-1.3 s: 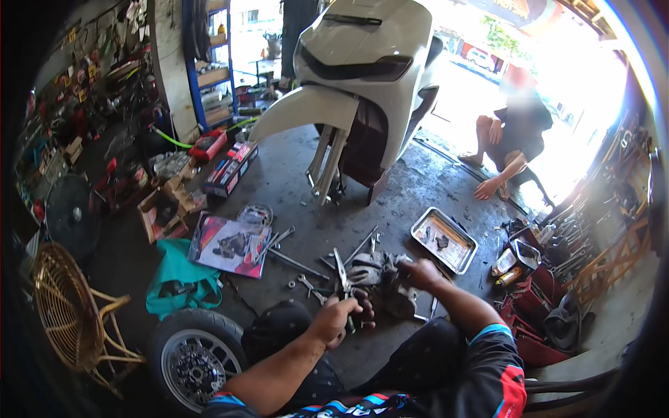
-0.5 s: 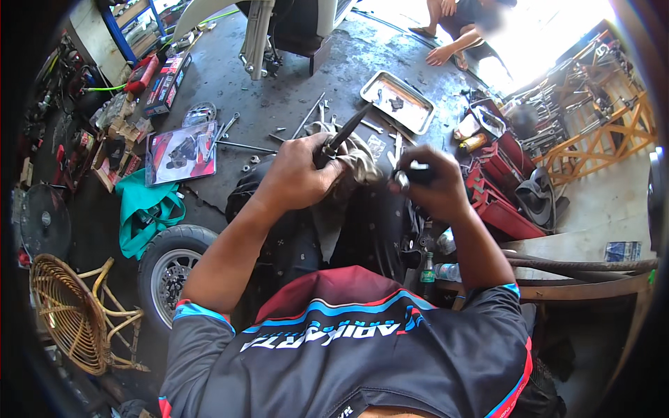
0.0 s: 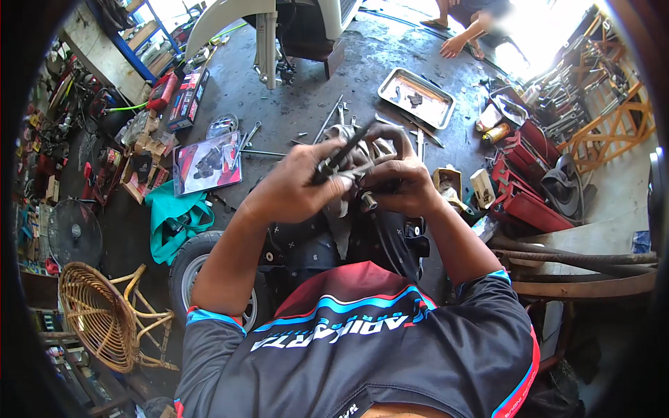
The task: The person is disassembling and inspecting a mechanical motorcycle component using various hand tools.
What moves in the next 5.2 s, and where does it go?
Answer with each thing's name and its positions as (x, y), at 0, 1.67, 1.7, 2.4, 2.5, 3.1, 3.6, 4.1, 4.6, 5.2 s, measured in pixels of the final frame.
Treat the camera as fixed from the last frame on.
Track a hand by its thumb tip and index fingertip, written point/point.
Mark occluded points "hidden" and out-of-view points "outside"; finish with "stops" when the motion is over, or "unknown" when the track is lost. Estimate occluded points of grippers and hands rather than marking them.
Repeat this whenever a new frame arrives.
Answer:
long-nose pliers with black and green handles: (334, 162) (339, 187) (341, 189) (347, 212) (346, 215) (350, 225) (340, 212) (347, 221) (350, 224) (354, 229)
black caliper bracket with silver pins: (374, 192) (402, 209) (404, 209) (406, 214) (406, 214) (390, 207) (361, 190) (370, 196) (376, 199) (384, 207)
small dark hex key tool: hidden hidden hidden hidden hidden hidden (426, 196) (397, 207) (393, 205) (401, 211)
left hand: (345, 179)/(348, 162) (335, 228)/(351, 204) (335, 230)/(352, 206) (323, 244)/(350, 227) (326, 249)/(355, 229) (352, 266)/(366, 244) (340, 257)/(350, 231) (346, 258)/(353, 235) (345, 256)/(353, 237) (343, 258)/(356, 233)
right hand: (370, 206)/(366, 185) (394, 195)/(389, 181) (394, 193)/(389, 180) (398, 205)/(389, 185) (397, 205)/(389, 184) (387, 216)/(376, 186) (437, 200)/(435, 190) (403, 219)/(409, 211) (402, 218)/(400, 207) (410, 196)/(410, 196)

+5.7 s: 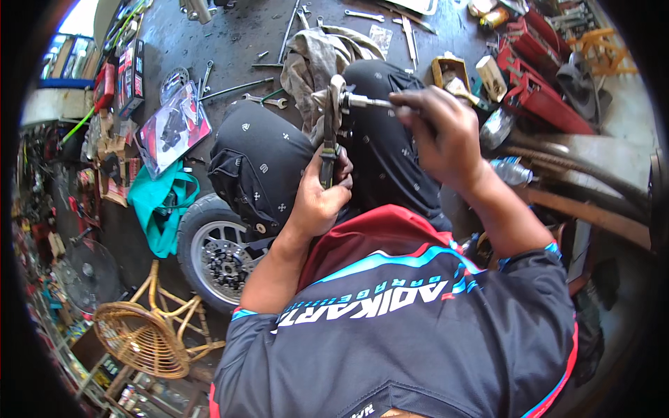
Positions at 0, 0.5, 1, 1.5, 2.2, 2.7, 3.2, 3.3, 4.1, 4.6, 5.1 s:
long-nose pliers with black and green handles: (328, 144) (330, 151) (334, 153) (310, 155) (345, 174) (373, 158) (374, 151) (374, 152) (377, 155) (377, 155) (382, 158)
dirty grey rag: (319, 73) (322, 74) (320, 73) (311, 67) (310, 89) (321, 89) (320, 85) stops
black caliper bracket with silver pins: (349, 107) (352, 113) (358, 112) (333, 113) (378, 133) (406, 125) (407, 124) (408, 124) (413, 125) stops
small dark hex key tool: (382, 103) (383, 117) (385, 120) (428, 121) (428, 94) (434, 80) (453, 96) (451, 100) (441, 105) (435, 104) (445, 108)
left hand: (342, 194)/(347, 160) (341, 198)/(346, 166) (341, 193)/(347, 166) (324, 203)/(325, 171) (356, 233)/(358, 198) (374, 212)/(382, 181) (374, 205)/(382, 175) (374, 205)/(382, 177) (375, 206)/(383, 179) (379, 205)/(379, 179) (383, 206)/(386, 180)
right hand: (405, 113)/(399, 99) (387, 125)/(399, 119) (392, 110)/(392, 124) (408, 147)/(421, 140) (382, 121)/(415, 115) (403, 117)/(430, 103) (425, 119)/(430, 91) (415, 119)/(420, 92) (460, 117)/(452, 95) (458, 120)/(445, 96) (455, 117)/(451, 100)

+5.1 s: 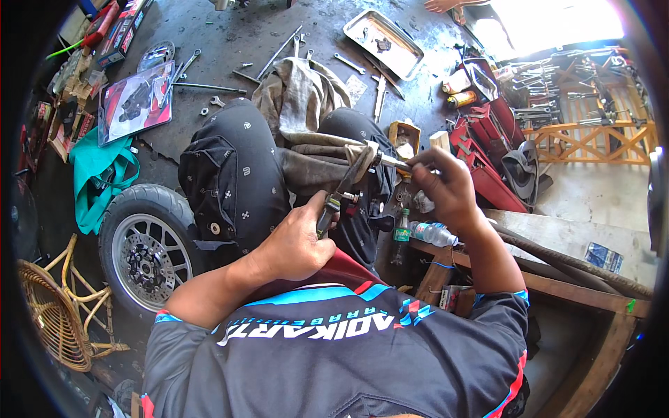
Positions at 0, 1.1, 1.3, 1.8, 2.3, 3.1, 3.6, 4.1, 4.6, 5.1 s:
long-nose pliers with black and green handles: (337, 195) (331, 190) (332, 190) (333, 189) (323, 184) (321, 188) (318, 186) (311, 189) (308, 193) (304, 200)
black caliper bracket with silver pins: (373, 178) (368, 164) (369, 165) (372, 164) (368, 171) (360, 171) (350, 170) (342, 172) (342, 173) (337, 178)
small dark hex key tool: (406, 166) (393, 159) (394, 162) (392, 163) (393, 167) (387, 176) (384, 177) (371, 176) (368, 179) (362, 185)
left hand: (327, 239)/(335, 216) (318, 229)/(326, 211) (320, 229)/(328, 211) (320, 232)/(331, 208) (313, 239)/(333, 196) (308, 235)/(325, 201) (305, 234)/(323, 208) (300, 235)/(314, 210) (299, 236)/(311, 213) (295, 243)/(308, 220)
right hand: (412, 175)/(413, 161) (401, 174)/(406, 157) (409, 158)/(398, 168) (389, 169)/(387, 156) (391, 176)/(391, 163) (391, 190)/(389, 174) (391, 189)/(394, 176) (378, 190)/(376, 178) (376, 192)/(373, 184) (376, 198)/(370, 189)

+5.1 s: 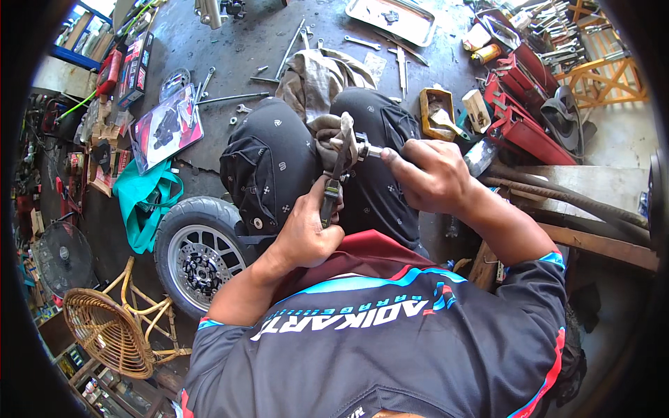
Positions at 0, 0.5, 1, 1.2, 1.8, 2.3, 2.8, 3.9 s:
long-nose pliers with black and green handles: (333, 181) (331, 191) (330, 193) (309, 192) (293, 203) (294, 170) (286, 162) (312, 151)
dirty grey rag: (319, 92) (324, 91) (322, 90) (319, 91) (333, 96) stops
black caliper bracket with silver pins: (363, 154) (359, 160) (360, 164) (360, 169) (389, 187) (379, 210) (379, 198) (383, 203)
small dark hex key tool: (386, 155) (389, 161) (381, 162) (387, 167) (421, 176) (408, 199) (418, 204) (421, 190)
left hand: (331, 225)/(340, 200) (328, 231)/(337, 205) (325, 235)/(339, 200) (319, 236)/(328, 196) (313, 243)/(316, 205) (366, 200)/(340, 175) (358, 192)/(333, 169) (375, 189)/(354, 161)
right hand: (405, 166)/(395, 158) (388, 163)/(388, 162) (378, 173)/(370, 146) (396, 179)/(381, 148) (418, 188)/(408, 163) (403, 202)/(388, 176) (409, 218)/(397, 181) (413, 201)/(404, 174)

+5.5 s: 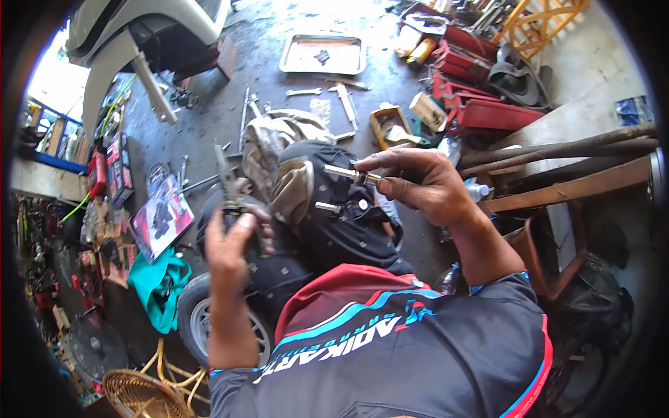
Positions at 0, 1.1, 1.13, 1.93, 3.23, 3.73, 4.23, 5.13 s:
black caliper bracket with silver pins: (353, 190) (273, 125) (267, 135) (304, 119) (283, 116) (328, 87) (476, 18) (481, 37)
left hand: (248, 218)/(244, 184) (305, 191)/(295, 187) (298, 187)/(295, 187) (324, 179)/(312, 172) (319, 184)/(302, 182) (293, 199)/(281, 201) (264, 139)/(251, 143) (469, 40)/(471, 36)
right hand: (379, 190)/(363, 169) (306, 130)/(290, 114) (304, 134)/(288, 119) (322, 108)/(318, 96) (308, 126)/(296, 109) (363, 108)/(342, 80) (495, 35)/(493, 21) (492, 27)/(489, 34)

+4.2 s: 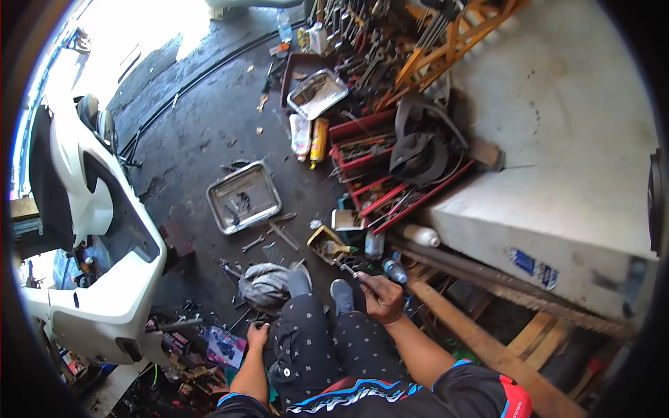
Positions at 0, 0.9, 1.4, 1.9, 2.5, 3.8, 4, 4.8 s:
dirty grey rag: (267, 285) (267, 285) (267, 285) (267, 285) (267, 285) (280, 295) (285, 312) (295, 369)
black caliper bracket with silver pins: (348, 269) (363, 211) (359, 206) (362, 192) (293, 294) (291, 367) (291, 381) (292, 369)
silver locking pliers: hidden (348, 66) (344, 78) (236, 390) (238, 367) (311, 312) stops
left hand: (268, 324)/(261, 324) (363, 70)/(363, 61) (339, 96)/(334, 85) (252, 401)/(248, 402) (256, 382)/(246, 374) (260, 292)/(255, 292) (244, 311)/(242, 310) (281, 373)/(268, 365)
right hand: (364, 285)/(361, 274) (370, 213)/(369, 217) (371, 210)/(371, 205) (376, 200)/(373, 186) (309, 298)/(301, 290) (309, 369)/(301, 366) (306, 376)/(297, 379) (299, 369)/(290, 369)

